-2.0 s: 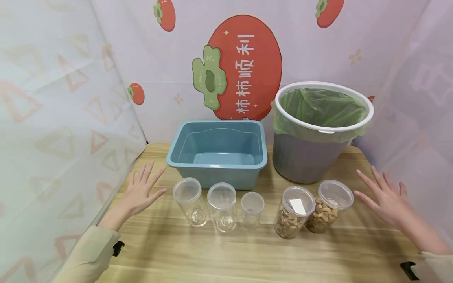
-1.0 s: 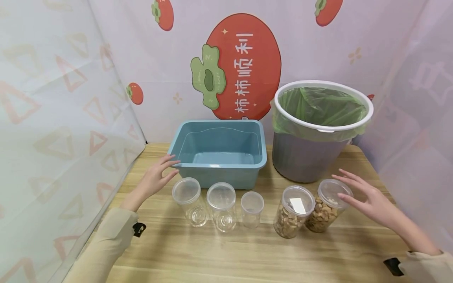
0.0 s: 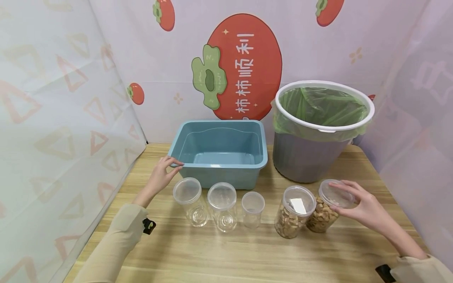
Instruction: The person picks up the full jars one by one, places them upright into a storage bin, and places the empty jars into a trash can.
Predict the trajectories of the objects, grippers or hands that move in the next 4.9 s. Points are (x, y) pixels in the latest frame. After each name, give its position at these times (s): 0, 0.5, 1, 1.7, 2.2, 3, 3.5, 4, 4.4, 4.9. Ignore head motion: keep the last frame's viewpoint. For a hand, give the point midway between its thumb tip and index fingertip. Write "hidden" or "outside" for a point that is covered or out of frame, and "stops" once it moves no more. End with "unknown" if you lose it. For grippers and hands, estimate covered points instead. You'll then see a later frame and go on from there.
clear lidded jar of nuts: (329, 207) (330, 191) (319, 167) (299, 141) (272, 118) (249, 127) (246, 141) (245, 148) stops
right hand: (332, 197) (336, 182) (329, 162) (307, 128) (275, 99) (244, 108) (240, 126) (240, 136) (240, 140) (241, 142)

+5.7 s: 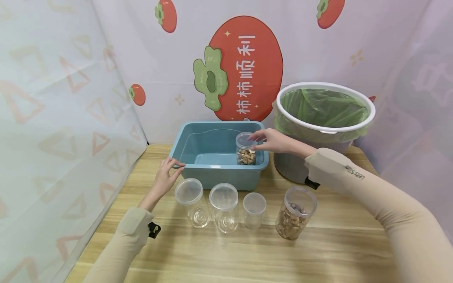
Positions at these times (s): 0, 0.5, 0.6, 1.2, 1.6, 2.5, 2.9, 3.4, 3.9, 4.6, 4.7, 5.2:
clear lidded jar of nuts: (295, 214) (295, 214) (295, 214) (295, 214) (295, 214) (295, 213) (295, 213) (294, 204) (288, 188) (279, 164) (277, 160) (264, 148)
right hand: (250, 145) (266, 160) (270, 165) (294, 191) (297, 201) (292, 206) (292, 204) (293, 193) (287, 175) (279, 148) (277, 143) (259, 125)

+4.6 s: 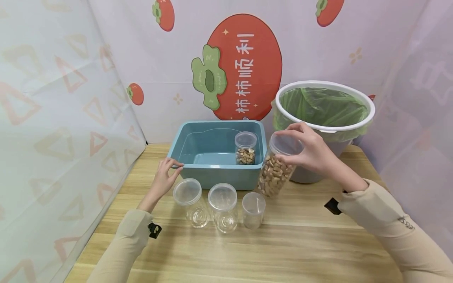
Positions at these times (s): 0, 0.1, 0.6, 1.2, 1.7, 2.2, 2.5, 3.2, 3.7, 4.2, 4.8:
clear lidded jar of nuts: (278, 164) (276, 160) (262, 148) (239, 134) (229, 132) (226, 141) (226, 145) (226, 153) (223, 156) stops
right hand: (278, 148) (275, 143) (258, 124) (231, 109) (219, 110) (215, 122) (215, 128) (216, 144) (214, 151) (215, 154) (220, 154)

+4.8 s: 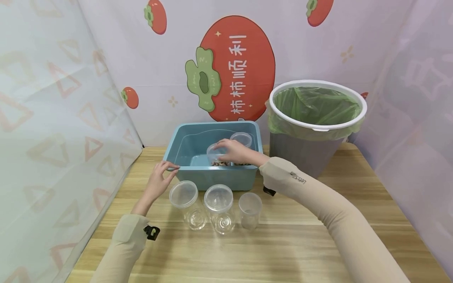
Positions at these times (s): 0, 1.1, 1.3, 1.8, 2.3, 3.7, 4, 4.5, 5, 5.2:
tall empty clear lidded jar: (189, 205) (189, 205) (189, 205) (189, 205) (190, 205) (174, 178) (167, 166) (177, 148) (202, 124) (220, 112)
left hand: (177, 171) (185, 188) (185, 192) (184, 195) (184, 198) (163, 168) (152, 152) (160, 128) (192, 104) (207, 93)
right hand: (215, 155) (288, 141) (306, 136) (331, 130) (338, 132) stops

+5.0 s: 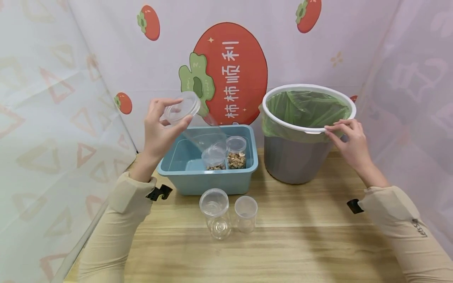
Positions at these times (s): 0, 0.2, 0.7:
tall empty clear lidded jar: (197, 128) (214, 116) (244, 90)
left hand: (186, 108) (201, 97) (233, 73)

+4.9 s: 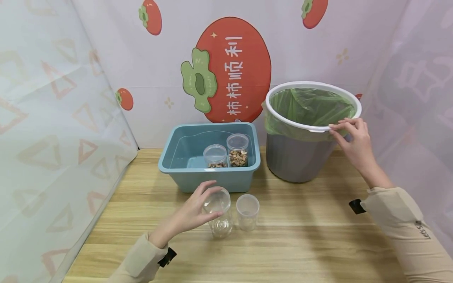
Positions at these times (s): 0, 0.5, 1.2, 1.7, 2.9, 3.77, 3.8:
tall empty clear lidded jar: (218, 212) (218, 212) (217, 208) (213, 196) (221, 155) (244, 109) (245, 108)
left hand: (222, 203) (222, 205) (219, 199) (213, 184) (217, 137) (234, 90) (235, 88)

